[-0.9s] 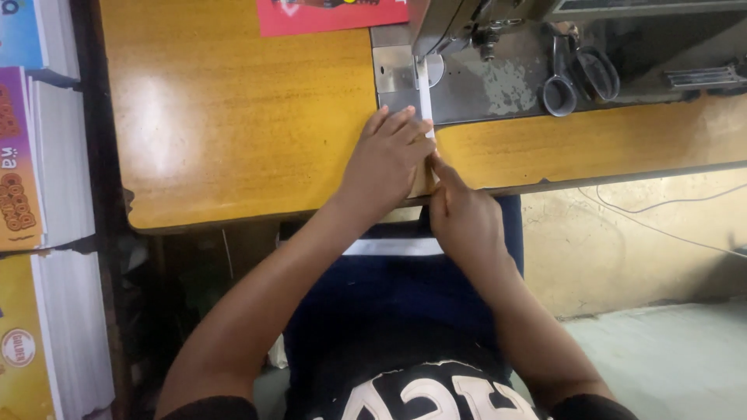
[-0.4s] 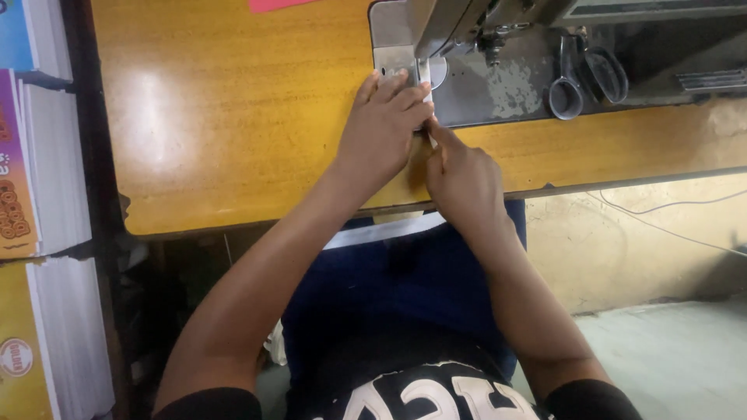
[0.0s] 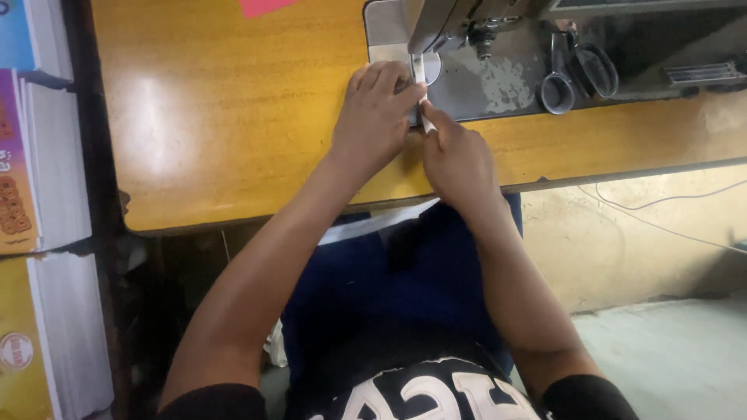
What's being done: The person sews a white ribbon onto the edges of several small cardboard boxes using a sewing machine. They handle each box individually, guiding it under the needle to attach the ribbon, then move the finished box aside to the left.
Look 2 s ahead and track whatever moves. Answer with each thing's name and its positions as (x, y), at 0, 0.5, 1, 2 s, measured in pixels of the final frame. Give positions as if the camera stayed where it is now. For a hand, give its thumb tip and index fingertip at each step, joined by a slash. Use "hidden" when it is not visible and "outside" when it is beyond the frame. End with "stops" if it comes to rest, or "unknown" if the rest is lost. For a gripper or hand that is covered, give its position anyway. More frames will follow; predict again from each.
white ribbon: (426, 119) (432, 177) (432, 173) (427, 140)
left hand: (395, 109)/(417, 98) (439, 136)/(423, 124) (435, 150)/(428, 133) (429, 171)/(434, 161)
right hand: (435, 135)/(425, 105) (445, 226)/(443, 189) (444, 237)/(438, 197) (435, 215)/(430, 178)

